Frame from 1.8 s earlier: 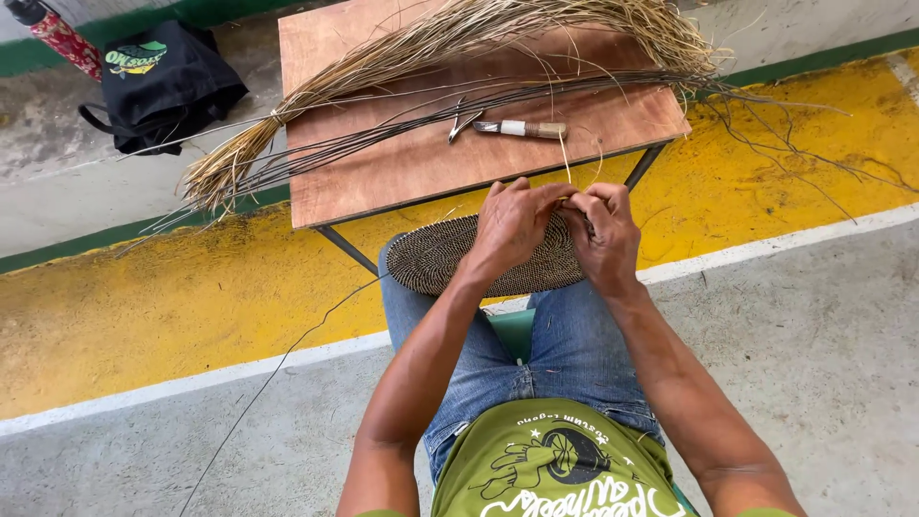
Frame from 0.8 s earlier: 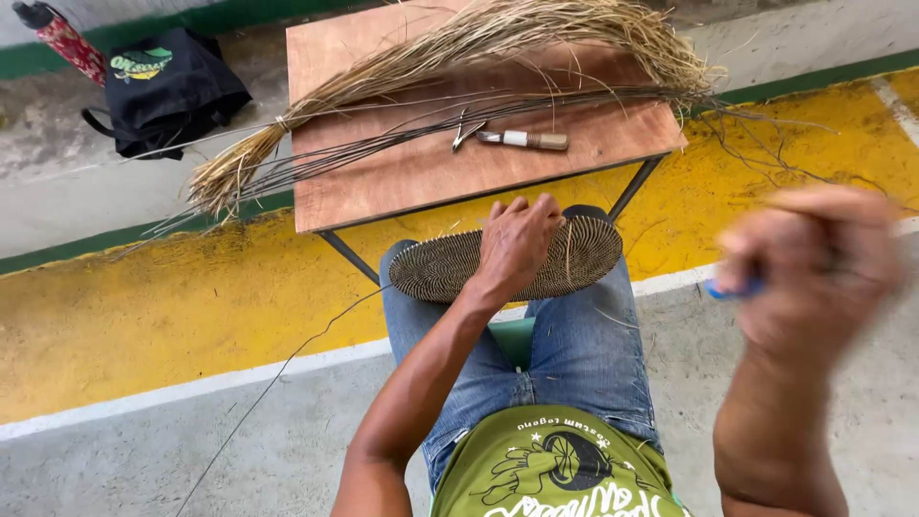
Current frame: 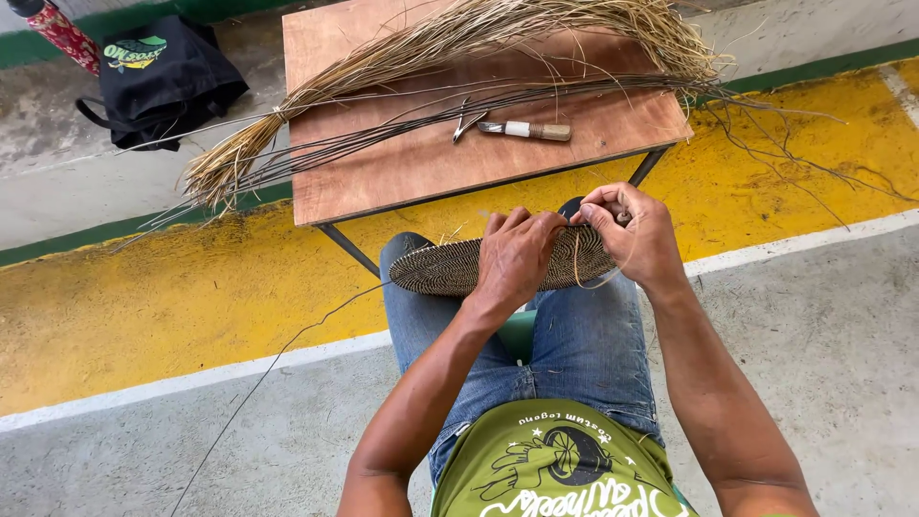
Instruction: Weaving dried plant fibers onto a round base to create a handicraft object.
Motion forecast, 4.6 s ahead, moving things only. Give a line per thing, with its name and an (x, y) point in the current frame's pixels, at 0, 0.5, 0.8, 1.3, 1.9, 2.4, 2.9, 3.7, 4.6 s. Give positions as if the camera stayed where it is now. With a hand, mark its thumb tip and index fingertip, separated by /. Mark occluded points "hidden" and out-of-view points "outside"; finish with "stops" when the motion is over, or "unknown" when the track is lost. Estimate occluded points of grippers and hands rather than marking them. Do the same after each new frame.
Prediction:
oval woven base: (503, 261) (501, 257) (502, 258) (499, 253) (506, 255) (502, 257) (507, 265) (502, 283) (499, 296)
thin pale fiber strand: (579, 266) (582, 235) (581, 224) (573, 178) (574, 190) (569, 200) (578, 232) (618, 315) (600, 323)
small blue-tipped awl: (619, 213) (622, 216) (616, 242) (617, 204) (649, 246) (633, 246) (786, 293) (627, 243) (631, 269)
left hand: (559, 236)/(564, 223) (558, 229)/(559, 218) (561, 225)/(568, 211) (552, 220)/(576, 201) (562, 220)/(580, 201) (561, 222)/(579, 202) (560, 228)/(562, 218) (562, 267)/(559, 255) (561, 289)/(556, 276)
right hand: (586, 208)/(586, 202) (589, 214)/(587, 204) (586, 222)/(589, 211) (582, 197)/(588, 184) (600, 224)/(617, 214) (624, 216)/(628, 213) (836, 236)/(810, 255) (589, 234)/(590, 226) (597, 276)/(600, 257)

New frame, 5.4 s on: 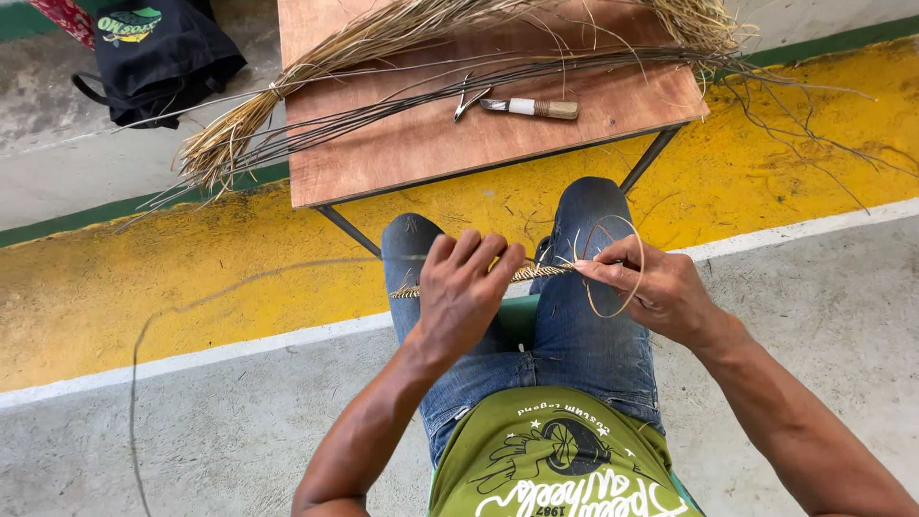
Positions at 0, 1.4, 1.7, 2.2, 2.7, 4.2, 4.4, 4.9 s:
thin pale fiber strand: (632, 280) (660, 273) (653, 268) (593, 351) (623, 361) (614, 327) (627, 328) (615, 332)
small blue-tipped awl: hidden hidden hidden (656, 311) (635, 305) hidden hidden (641, 279)
left hand: (520, 265)/(515, 253) (513, 254)/(486, 242) (519, 262)/(499, 247) (512, 309)/(503, 301) (544, 316)/(543, 295) (535, 295)/(525, 284) (542, 279)/(520, 276) (524, 298)/(507, 292)
right hand: (602, 282)/(579, 268) (575, 269)/(550, 249) (571, 272)/(548, 255) (620, 306)/(620, 285) (601, 303)/(603, 288) (591, 304)/(570, 284) (592, 301)/(571, 285) (605, 284)/(603, 263)

